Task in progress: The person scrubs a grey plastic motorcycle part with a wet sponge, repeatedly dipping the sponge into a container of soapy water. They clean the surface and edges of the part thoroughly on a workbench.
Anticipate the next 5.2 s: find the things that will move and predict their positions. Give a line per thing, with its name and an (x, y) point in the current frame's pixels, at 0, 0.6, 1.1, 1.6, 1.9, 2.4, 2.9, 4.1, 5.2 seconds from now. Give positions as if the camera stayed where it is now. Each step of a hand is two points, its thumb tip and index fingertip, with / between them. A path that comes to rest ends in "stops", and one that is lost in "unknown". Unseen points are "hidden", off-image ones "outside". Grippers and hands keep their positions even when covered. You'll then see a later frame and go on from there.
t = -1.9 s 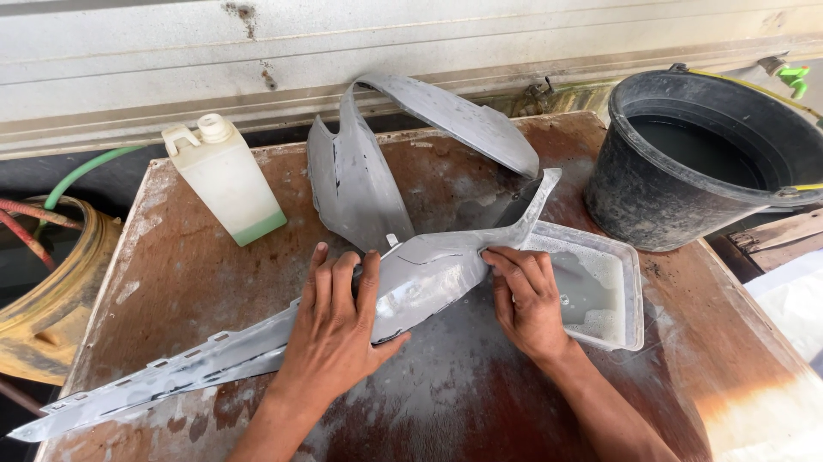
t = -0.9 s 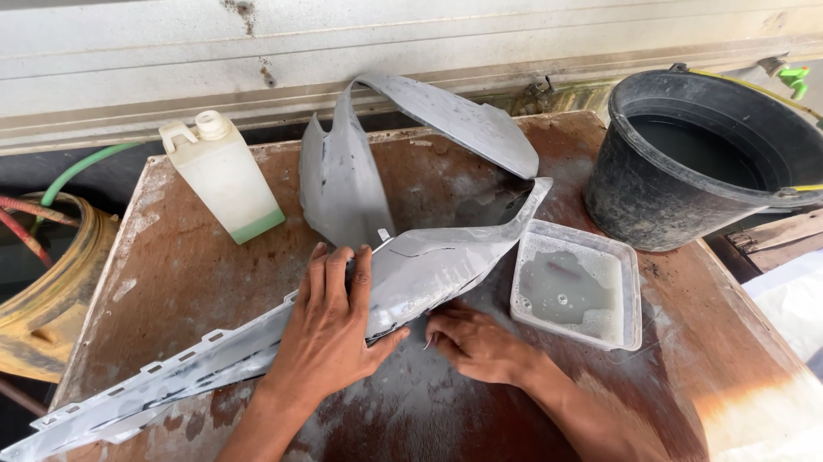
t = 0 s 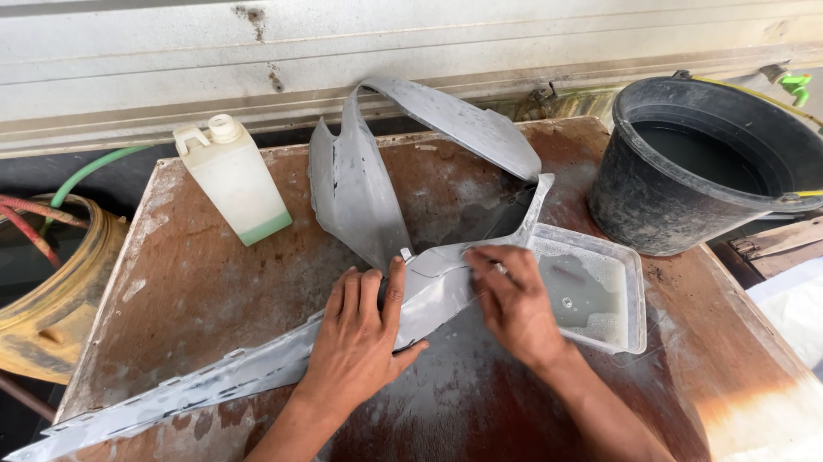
small folded sanding pad: (471, 257) (445, 272) (461, 265) (454, 263) (465, 263) (436, 271) (449, 266) (456, 268) (450, 272)
right hand: (481, 278)/(465, 254) (457, 302)/(441, 275) (476, 287)/(464, 263) (464, 291)/(450, 265) (475, 288)/(462, 263) (445, 307)/(433, 273) (470, 295)/(449, 263) (479, 297)/(455, 267) (469, 302)/(449, 273)

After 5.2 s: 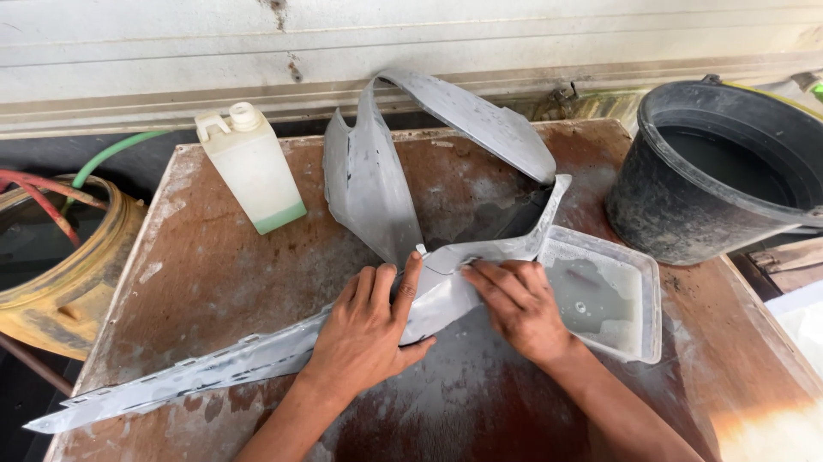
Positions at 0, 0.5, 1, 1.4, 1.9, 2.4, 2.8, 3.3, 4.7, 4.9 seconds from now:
small folded sanding pad: (467, 267) (482, 266) (465, 272) (467, 271) (456, 272) (476, 268) (474, 272) (483, 274) (444, 272) (486, 257)
left hand: (432, 337)/(412, 253) (434, 338)/(413, 254) (434, 342)/(413, 258) (436, 343)/(415, 258) (433, 344)/(413, 259) (440, 347)/(415, 259) (437, 322)/(415, 263) (433, 317)/(414, 260) (435, 347)/(414, 255) (431, 343)/(416, 257)
right hand: (485, 298)/(467, 268) (492, 296)/(481, 270) (476, 299)/(463, 277) (479, 297)/(465, 275) (472, 304)/(455, 280) (489, 295)/(472, 272) (486, 300)/(471, 276) (496, 305)/(481, 277) (459, 307)/(443, 279) (494, 289)/(478, 260)

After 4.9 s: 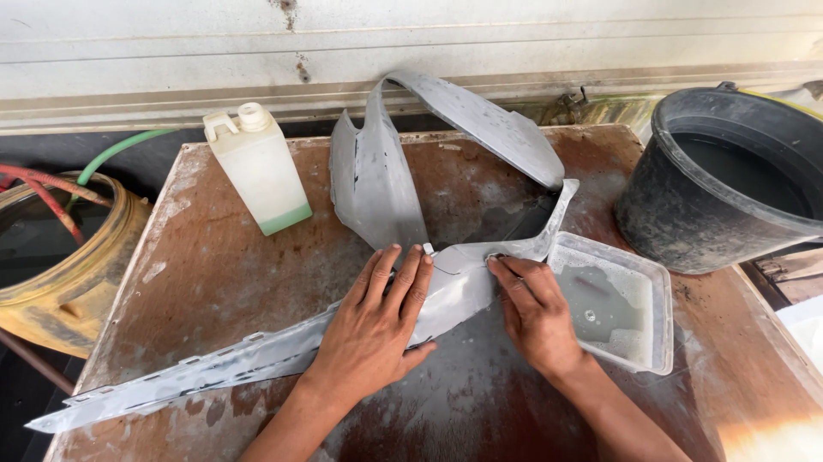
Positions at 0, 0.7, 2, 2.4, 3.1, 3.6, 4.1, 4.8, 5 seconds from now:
small folded sanding pad: (492, 259) (473, 261) (471, 256) (462, 261) (467, 256) (455, 271) (471, 245) (447, 268) (463, 248)
right hand: (501, 291)/(485, 262) (497, 293)/(472, 260) (494, 288)/(467, 260) (486, 292)/(461, 262) (500, 280)/(464, 259) (486, 311)/(455, 276) (496, 286)/(472, 246) (477, 311)/(446, 274) (488, 288)/(462, 251)

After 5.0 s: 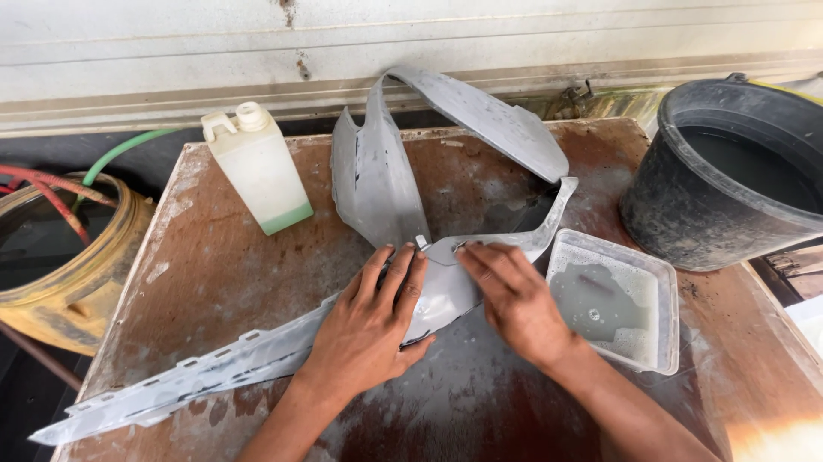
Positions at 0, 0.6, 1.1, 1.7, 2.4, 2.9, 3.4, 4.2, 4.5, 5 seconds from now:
small folded sanding pad: (462, 248) (462, 249) (463, 253) (463, 246) (458, 260) (455, 264) (462, 262) (449, 267) (453, 269) (473, 252)
right hand: (486, 288)/(460, 251) (485, 285)/(457, 252) (490, 281)/(459, 258) (494, 280)/(459, 248) (489, 289)/(455, 262) (485, 296)/(451, 269) (493, 297)/(459, 266) (470, 296)/(446, 272) (469, 305)/(449, 275) (496, 288)/(474, 252)

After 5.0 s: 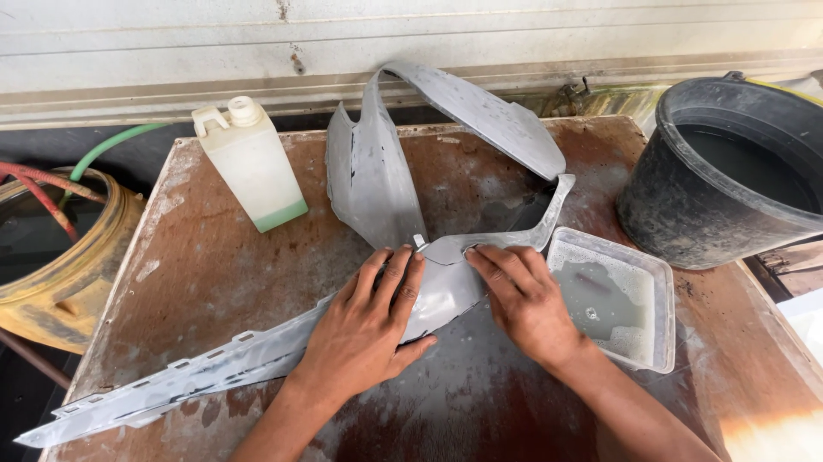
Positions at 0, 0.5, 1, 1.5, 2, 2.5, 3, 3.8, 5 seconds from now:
small folded sanding pad: (471, 252) (458, 261) (454, 268) (466, 249) (446, 276) (468, 251) (450, 271) (464, 251) (469, 246)
right hand: (493, 288)/(471, 252) (484, 283)/(453, 264) (492, 294)/(449, 275) (495, 286)/(466, 254) (471, 313)/(444, 284) (495, 286)/(466, 254) (479, 301)/(446, 277) (497, 288)/(461, 256) (493, 286)/(467, 250)

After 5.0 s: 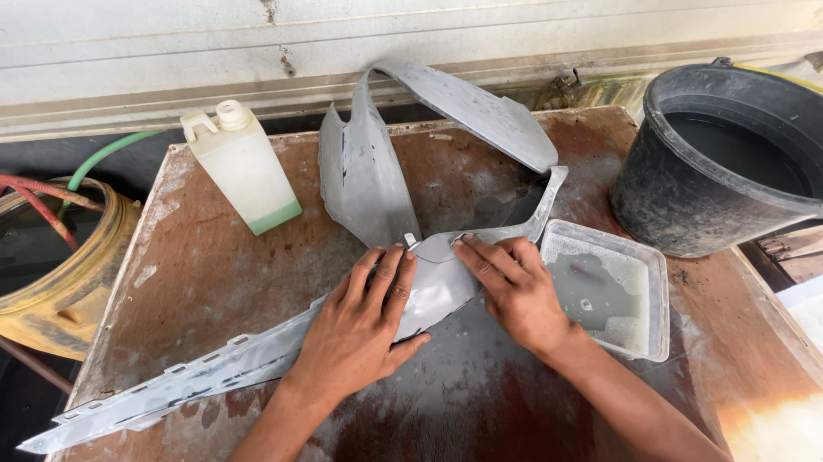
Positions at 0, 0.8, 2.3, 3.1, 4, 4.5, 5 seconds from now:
small folded sanding pad: (460, 240) (435, 269) (453, 249) (452, 243) (433, 274) (456, 242) (448, 253)
right hand: (486, 280)/(458, 244) (465, 299)/(429, 280) (489, 279)/(448, 253) (446, 317)/(447, 247) (442, 333)/(428, 286) (454, 297)/(453, 249) (448, 314)/(443, 265)

